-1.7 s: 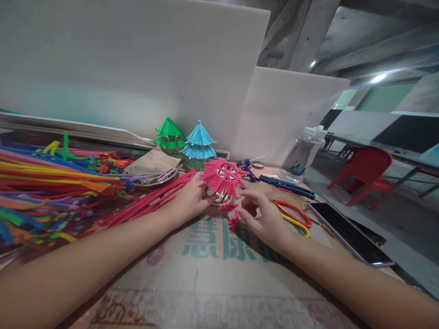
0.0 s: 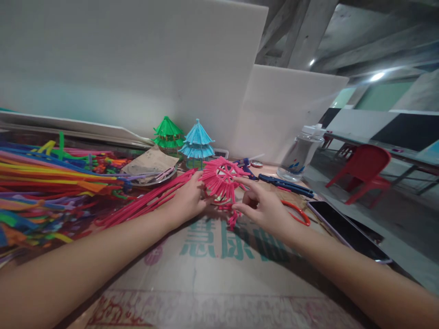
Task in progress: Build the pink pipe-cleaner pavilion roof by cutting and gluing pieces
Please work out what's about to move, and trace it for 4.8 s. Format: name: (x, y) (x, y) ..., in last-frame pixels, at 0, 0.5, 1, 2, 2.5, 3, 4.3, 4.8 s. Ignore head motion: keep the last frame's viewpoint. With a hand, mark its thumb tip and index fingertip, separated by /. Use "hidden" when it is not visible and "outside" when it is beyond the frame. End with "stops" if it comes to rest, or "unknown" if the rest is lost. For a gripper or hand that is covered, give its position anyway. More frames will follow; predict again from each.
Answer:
left hand: (215, 196)/(216, 187) (214, 196)/(214, 192) (215, 195)/(219, 183) (212, 192)/(207, 192) (210, 192)/(207, 188) (211, 197)/(222, 186) (212, 196)/(217, 192) (211, 191)/(207, 190)
right hand: (234, 204)/(232, 182) (231, 203)/(228, 185) (232, 203)/(228, 184) (233, 208)/(231, 202) (235, 204)/(231, 197) (238, 207)/(231, 191) (235, 216)/(229, 193) (233, 215)/(230, 215)

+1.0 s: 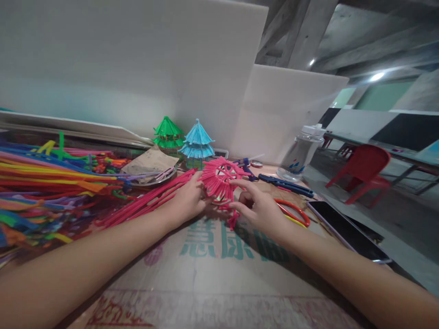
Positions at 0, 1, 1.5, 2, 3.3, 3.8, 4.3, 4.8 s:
left hand: (215, 195)/(219, 183) (212, 192)/(206, 192) (210, 191)/(207, 188) (211, 197)/(222, 186) (212, 195)/(217, 192) (211, 191)/(207, 190) (209, 190)/(203, 193) (205, 190)/(204, 194)
right hand: (232, 203)/(228, 184) (233, 207)/(231, 202) (235, 204)/(231, 197) (238, 206)/(231, 190) (235, 216)/(229, 193) (232, 214)/(230, 215) (232, 214)/(232, 220) (232, 212)/(232, 220)

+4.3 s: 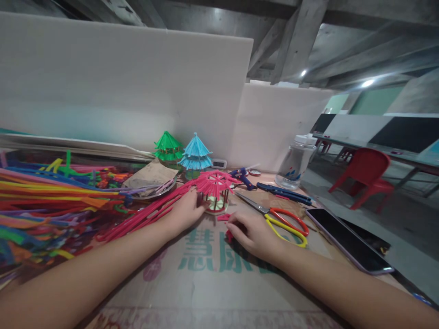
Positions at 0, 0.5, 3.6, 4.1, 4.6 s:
blue hot glue gun: (241, 175) (241, 175) (251, 207) (248, 211) (249, 210)
left hand: (207, 201)/(202, 204) (204, 201)/(203, 205) (203, 199)/(206, 191) unknown
right hand: (229, 225)/(230, 231) (229, 223)/(230, 231) (243, 212)/(244, 213) (240, 218)/(245, 216) (241, 216)/(242, 206)

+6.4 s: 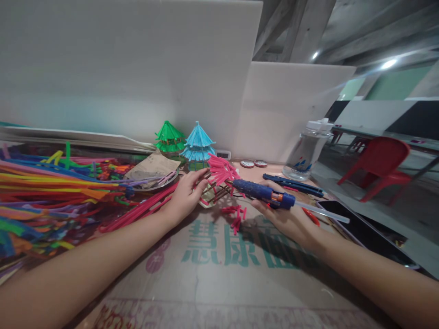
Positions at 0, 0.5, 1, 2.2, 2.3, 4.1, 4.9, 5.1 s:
blue hot glue gun: (261, 193) (265, 192) (265, 190) (271, 185) (270, 185) (253, 184) (251, 174) (248, 164)
left hand: (207, 180)/(209, 171) (207, 180)/(209, 171) (207, 181)/(208, 171) (206, 180)/(208, 171) (206, 179)/(208, 171) (218, 194)/(213, 189) (218, 193)/(216, 188) unknown
right hand: (250, 201)/(250, 193) (251, 199)/(252, 194) (251, 198)/(253, 194) (257, 191)/(259, 203) (257, 191)/(259, 203) (264, 187)/(261, 183) (256, 178)/(251, 175) (257, 170)/(251, 168)

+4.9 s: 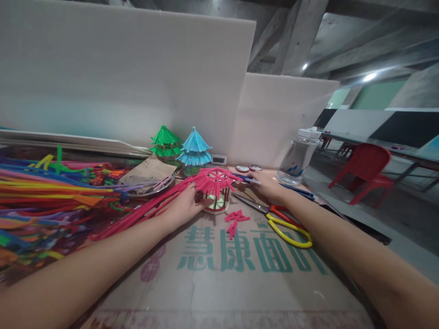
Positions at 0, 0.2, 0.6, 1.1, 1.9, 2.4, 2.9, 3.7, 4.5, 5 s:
blue hot glue gun: (246, 179) (243, 169) stops
short pink pipe-cleaner piece: hidden hidden hidden hidden (237, 210) (232, 194) (222, 193) (219, 202) (217, 191) (222, 197)
right hand: (251, 183)/(246, 179) (251, 175)/(246, 173) (248, 179)/(246, 173) (257, 183)/(257, 186) (244, 212)/(239, 213) (231, 201)/(230, 210) (222, 195)/(222, 211) (219, 199)/(222, 218) (218, 218)/(225, 221) (226, 207)/(223, 183)

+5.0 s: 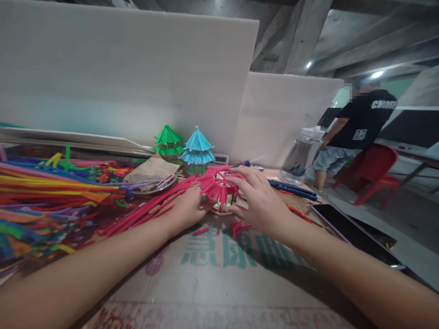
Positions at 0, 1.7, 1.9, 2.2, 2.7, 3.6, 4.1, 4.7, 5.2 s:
right hand: (228, 205)/(225, 182) (227, 204)/(228, 191) (227, 203)/(229, 193) (227, 202)/(228, 194) (235, 195)/(227, 195) (226, 203)/(226, 183) (235, 211)/(236, 218) (224, 251)/(235, 259) (227, 237)/(239, 247)

